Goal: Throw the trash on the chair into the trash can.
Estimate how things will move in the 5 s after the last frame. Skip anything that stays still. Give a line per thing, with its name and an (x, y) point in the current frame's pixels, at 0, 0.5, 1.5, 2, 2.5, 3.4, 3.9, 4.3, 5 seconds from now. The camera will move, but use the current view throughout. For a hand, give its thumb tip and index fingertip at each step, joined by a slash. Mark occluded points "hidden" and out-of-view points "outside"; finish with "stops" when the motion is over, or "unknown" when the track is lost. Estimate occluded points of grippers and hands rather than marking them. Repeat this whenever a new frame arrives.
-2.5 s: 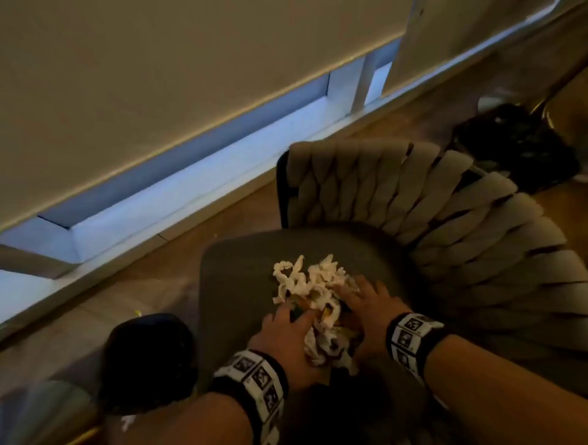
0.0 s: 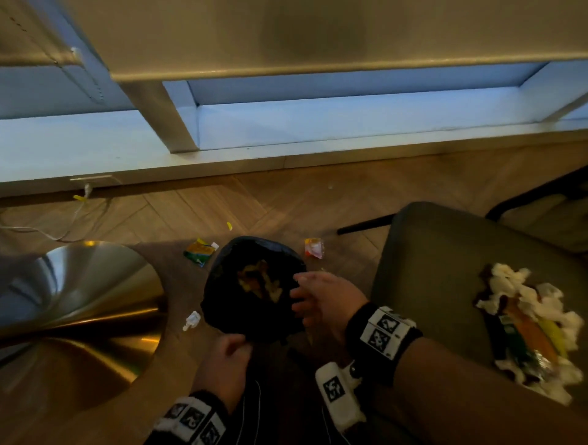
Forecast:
bunch of colorful wrappers and tissue: (522, 321) (522, 321) (518, 313) (280, 275) (247, 295) hidden hidden hidden hidden
wad of white tissues with orange scrap: (558, 326) (558, 326) (554, 338) (514, 322) (301, 299) hidden hidden hidden hidden
twisted white tissue: hidden hidden hidden (555, 356) (555, 356) (555, 356) (513, 358) (534, 383) (324, 301)
left hand: (248, 343)/(249, 339) (517, 422)/(536, 357) (508, 326)/(513, 327) (295, 285)/(277, 300) (253, 307)/(227, 290) (377, 292)/(368, 268) (517, 419)/(514, 409) (474, 417)/(492, 407) (233, 282)/(231, 275)
right hand: (301, 280)/(294, 281) outside (570, 366)/(557, 331) (520, 333)/(542, 320) (302, 306)/(304, 290) (507, 282)/(504, 279) (540, 392)/(520, 344) (572, 424)/(543, 392) (328, 315)/(327, 313)

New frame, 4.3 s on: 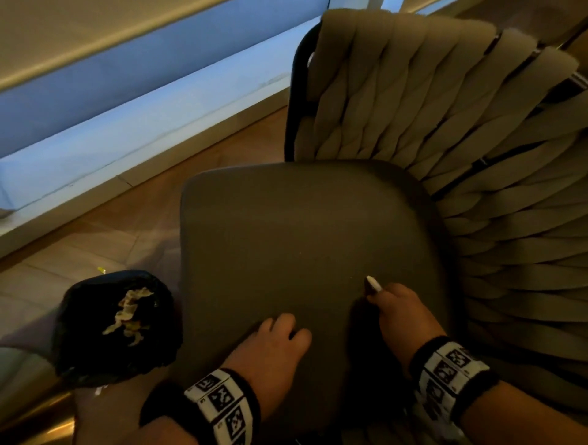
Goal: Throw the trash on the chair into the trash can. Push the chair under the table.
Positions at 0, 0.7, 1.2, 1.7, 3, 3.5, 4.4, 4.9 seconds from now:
grey chair with woven backrest: (377, 239) (377, 239) (377, 239) (377, 239) (377, 239) (324, 387) (317, 387) outside
twisted white tissue: (373, 284) (139, 318) hidden hidden hidden hidden hidden hidden
left hand: (285, 356)/(309, 335) (36, 349)/(40, 340) outside (3, 438)/(19, 429) outside outside outside outside
right hand: (383, 310)/(366, 293) (127, 335)/(113, 337) (125, 333)/(127, 326) (152, 336)/(142, 344) outside (358, 304)/(331, 226) (372, 362)/(328, 303) outside

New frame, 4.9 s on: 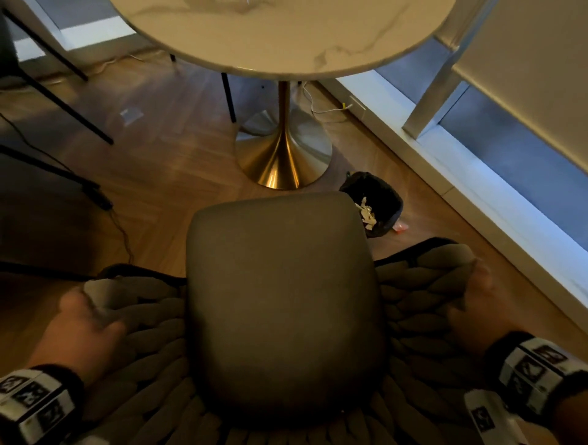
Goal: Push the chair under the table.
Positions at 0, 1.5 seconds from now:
grey chair with woven backrest: (287, 339) (292, 151)
left hand: (129, 321)/(91, 297) (171, 132)/(153, 116)
right hand: (456, 307)/(472, 264) (417, 135)/(438, 112)

